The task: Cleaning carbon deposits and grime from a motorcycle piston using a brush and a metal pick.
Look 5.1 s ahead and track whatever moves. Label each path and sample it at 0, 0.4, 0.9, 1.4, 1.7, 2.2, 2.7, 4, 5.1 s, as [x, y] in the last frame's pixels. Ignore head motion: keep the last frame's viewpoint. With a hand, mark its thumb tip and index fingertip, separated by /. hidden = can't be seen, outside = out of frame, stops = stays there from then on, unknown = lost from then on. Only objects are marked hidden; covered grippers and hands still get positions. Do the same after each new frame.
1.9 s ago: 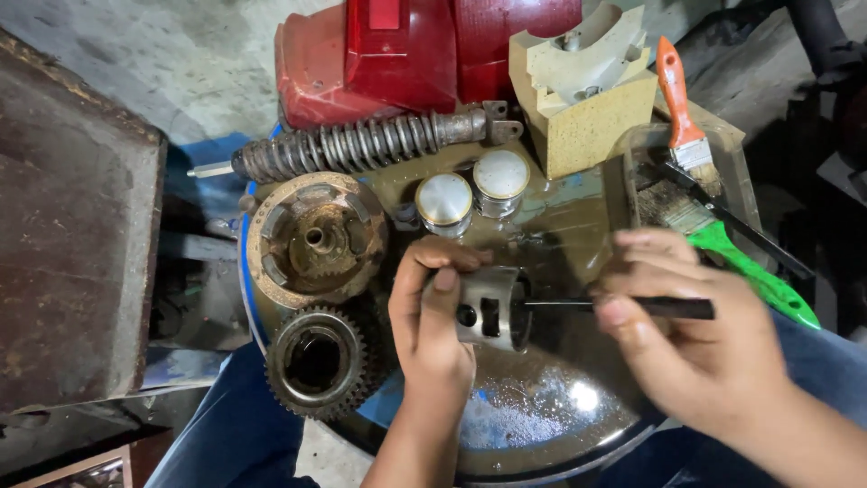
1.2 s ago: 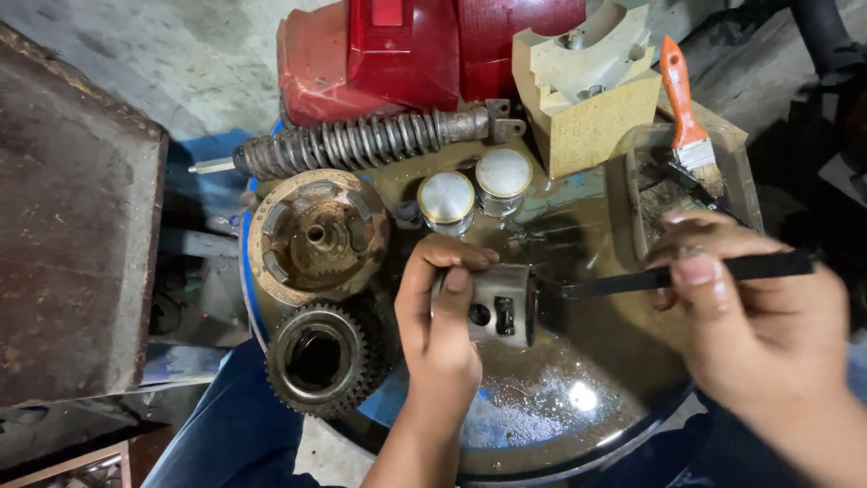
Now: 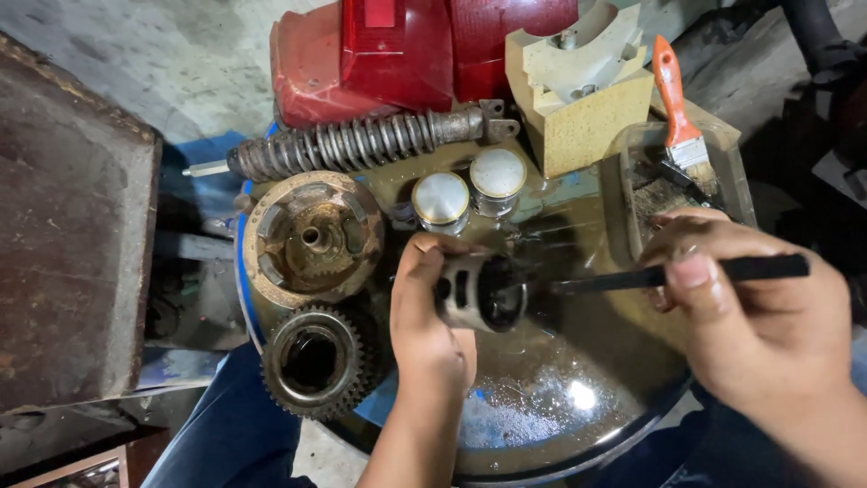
dirty slotted metal piston: [481, 291] [466, 296] [471, 322] [467, 282] [461, 281] [462, 267] [461, 274] [477, 295] [452, 245]
thin black cleaning brush: [643, 278] [702, 197] [683, 179] [679, 190] [678, 194] [674, 196] [665, 201] [682, 265] [653, 215]
left hand: [432, 256]/[454, 259] [421, 257]/[446, 257] [447, 257]/[480, 285] [443, 245]/[455, 252] [436, 243]/[456, 255] [431, 240]/[454, 266] [408, 244]/[456, 241] [435, 248]/[452, 261] [408, 237]/[443, 222]
right hand: [685, 258]/[665, 301] [842, 181]/[798, 186] [758, 145]/[739, 157] [728, 156]/[696, 204] [721, 159]/[687, 218] [722, 161]/[688, 215] [712, 168]/[678, 222] [826, 229]/[754, 279] [725, 210]/[689, 203]

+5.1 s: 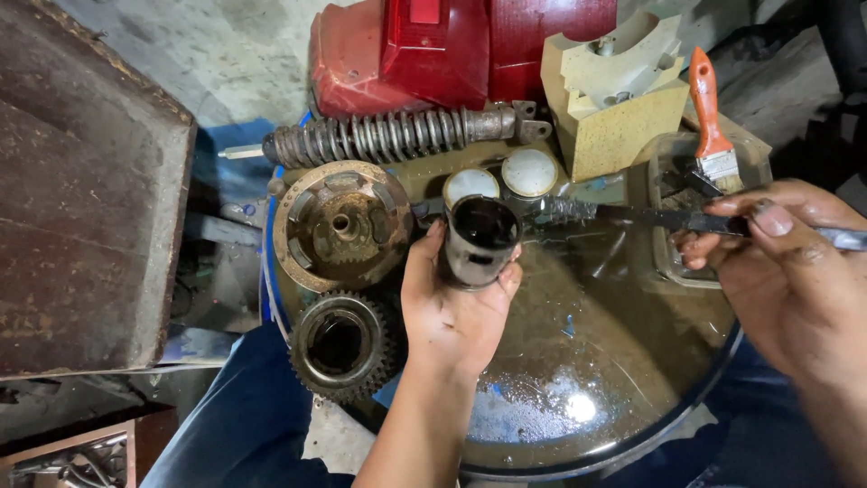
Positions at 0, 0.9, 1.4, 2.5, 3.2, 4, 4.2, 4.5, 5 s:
dirty slotted metal piston: [481, 240] [471, 240] [480, 243] [509, 262] [520, 280] [549, 301] [550, 302] [562, 316] [544, 310]
thin black cleaning brush: [684, 221] [642, 252] [629, 275] [590, 269] [623, 270] [601, 283] [600, 291] [596, 298] [589, 310]
left hand: [439, 229]/[473, 216] [428, 215]/[475, 215] [436, 216]/[468, 225] [476, 220]/[504, 244] [511, 257]/[502, 251] [539, 269]/[535, 267] [539, 269]/[533, 268] [559, 275]/[555, 298] [531, 257]/[543, 278]
right hand: [758, 219]/[722, 210] [687, 246]/[664, 242] [654, 301]/[634, 256] [619, 283]/[610, 270] [645, 278]/[661, 273] [606, 293]/[629, 290] [600, 311]/[633, 304] [598, 340]/[622, 329] [587, 336]/[600, 342]

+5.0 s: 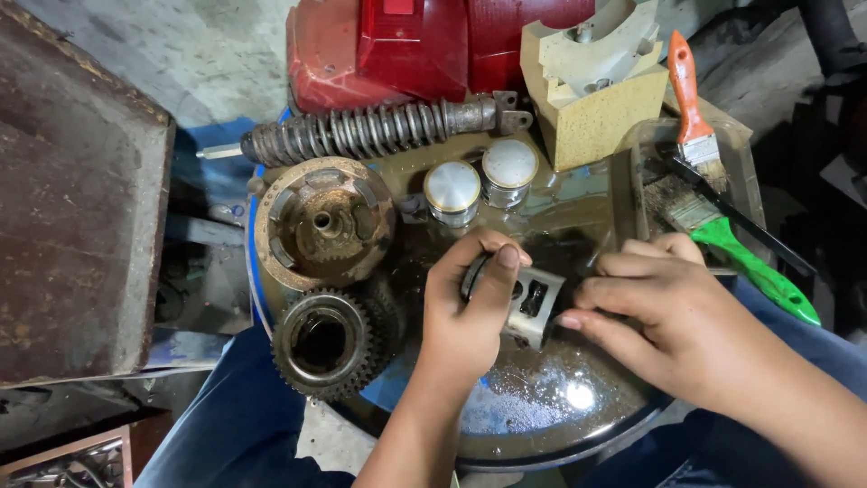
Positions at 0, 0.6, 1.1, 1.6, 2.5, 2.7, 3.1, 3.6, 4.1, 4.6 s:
dirty slotted metal piston: [523, 301] [527, 294] [522, 288] [528, 281] [519, 280] [517, 283] [506, 279] [516, 278] [532, 276] [536, 278]
thin black cleaning brush: [570, 300] [573, 280] [570, 275] [576, 254] [588, 264] [607, 264] [589, 260] [574, 289] [585, 286] [583, 278]
left hand: [509, 248]/[522, 269] [513, 253]/[514, 260] [507, 250]/[506, 258] [510, 248]/[510, 251] [485, 238]/[504, 252] [479, 238]/[508, 249] [470, 234]/[505, 248] [494, 249]/[500, 252] [525, 266]/[510, 248] [535, 264]/[520, 248]
right hand: [569, 326]/[582, 331] [576, 292]/[604, 300] [570, 271]/[604, 286] [582, 258]/[624, 274] [594, 278]/[608, 266] [616, 273]/[626, 269] [624, 277]/[594, 255] [603, 307]/[577, 277] [618, 307]/[589, 283] [600, 298]/[585, 291]

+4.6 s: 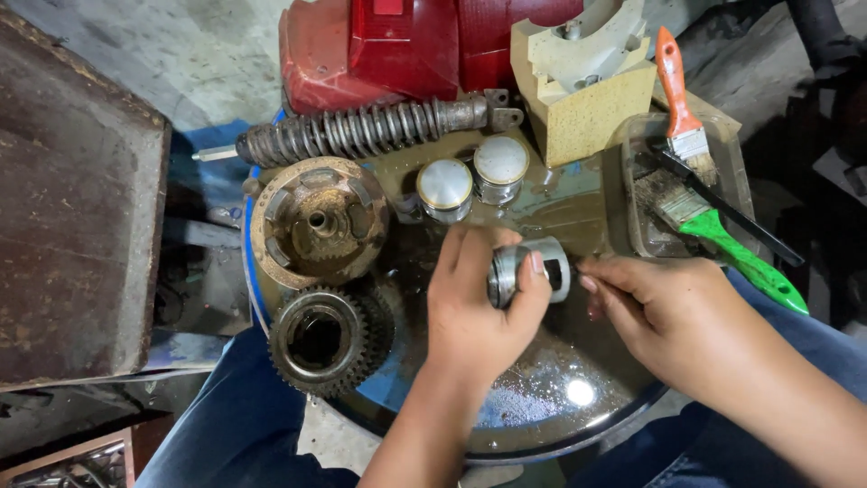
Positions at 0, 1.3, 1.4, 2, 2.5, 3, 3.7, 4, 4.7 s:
dirty slotted metal piston: [528, 272] [524, 273] [528, 275] [529, 278] [522, 271] [529, 277] [513, 268] stops
left hand: [527, 259]/[512, 243] [519, 258]/[506, 246] [524, 260]/[511, 248] [531, 261]/[515, 250] [515, 250]/[508, 245] [527, 257]/[513, 254] [503, 248]/[495, 243] [498, 247]/[498, 248] [497, 252]/[491, 237]
right hand: [593, 292]/[579, 285] [589, 290]/[582, 280] [584, 291]/[581, 300] [587, 290]/[588, 309] [586, 289]/[592, 308] [589, 295]/[582, 297] [588, 292]/[597, 317] [585, 293]/[595, 316] [580, 300]/[586, 313]

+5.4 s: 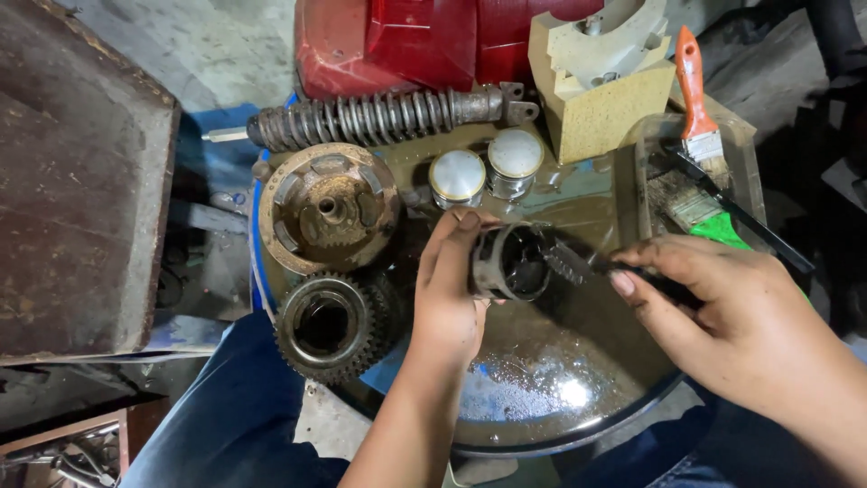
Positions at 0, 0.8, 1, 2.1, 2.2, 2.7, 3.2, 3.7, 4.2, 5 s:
dirty slotted metal piston: [509, 262] [508, 231] [503, 246] [523, 267] [527, 270] [522, 267] [531, 272] [519, 265] [523, 268] [527, 269]
thin black cleaning brush: [610, 267] [657, 229] [616, 246] [579, 259] [568, 272] [569, 266] [570, 278] [588, 252] [584, 260] [574, 264]
left hand: [469, 219]/[492, 231] [454, 213]/[490, 206] [454, 213]/[493, 217] [489, 225]/[520, 237] [493, 227]/[522, 240] [488, 224]/[519, 236] [505, 230]/[525, 243] [486, 224]/[516, 234] [488, 229]/[515, 237] [496, 247]/[511, 233]
right hand: [622, 291]/[620, 268] [669, 254]/[662, 237] [640, 274]/[637, 251] [603, 253]/[629, 278] [609, 267]/[594, 281] [586, 280]/[581, 268] [575, 293]/[578, 297] [622, 261]/[619, 267] [599, 275]/[587, 266] [583, 274]/[560, 277]

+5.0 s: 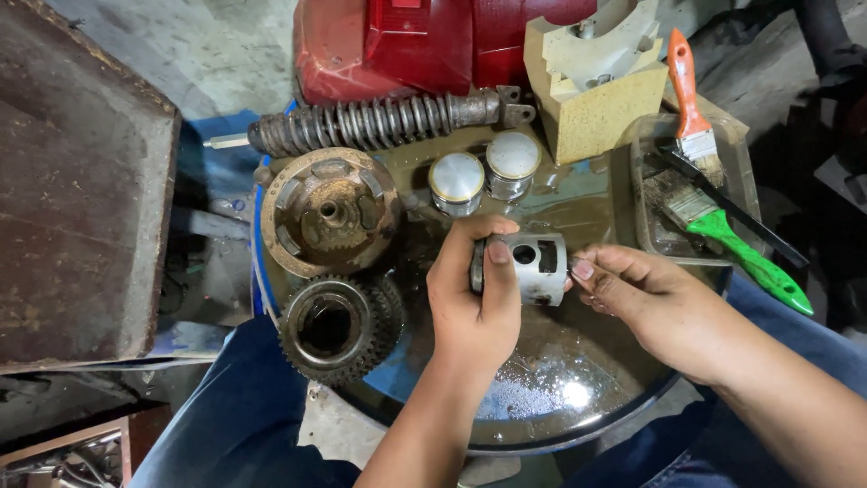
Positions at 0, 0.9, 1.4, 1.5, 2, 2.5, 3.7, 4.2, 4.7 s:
dirty slotted metal piston: [526, 267] [516, 257] [533, 264] [529, 260] [528, 256] [546, 267] [528, 257] [551, 265] [544, 260]
thin black cleaning brush: [572, 263] [571, 252] [575, 258] [570, 256] [579, 251] hidden [578, 249] [585, 245] [592, 242]
left hand: [495, 246]/[509, 232] [483, 224]/[507, 237] [512, 229]/[526, 237] [506, 227]/[521, 235] [500, 228]/[518, 231] [524, 236]/[536, 241] [499, 229]/[516, 233] [527, 236]/[532, 246] [521, 233]/[528, 239]
right hand: [581, 272]/[558, 276] [585, 246]/[594, 259] [583, 254]/[584, 265] [584, 249]/[586, 255] [591, 247]/[605, 254] [604, 262]/[610, 288] [591, 248]/[597, 252] [603, 265]/[600, 274] [600, 253]/[607, 267]

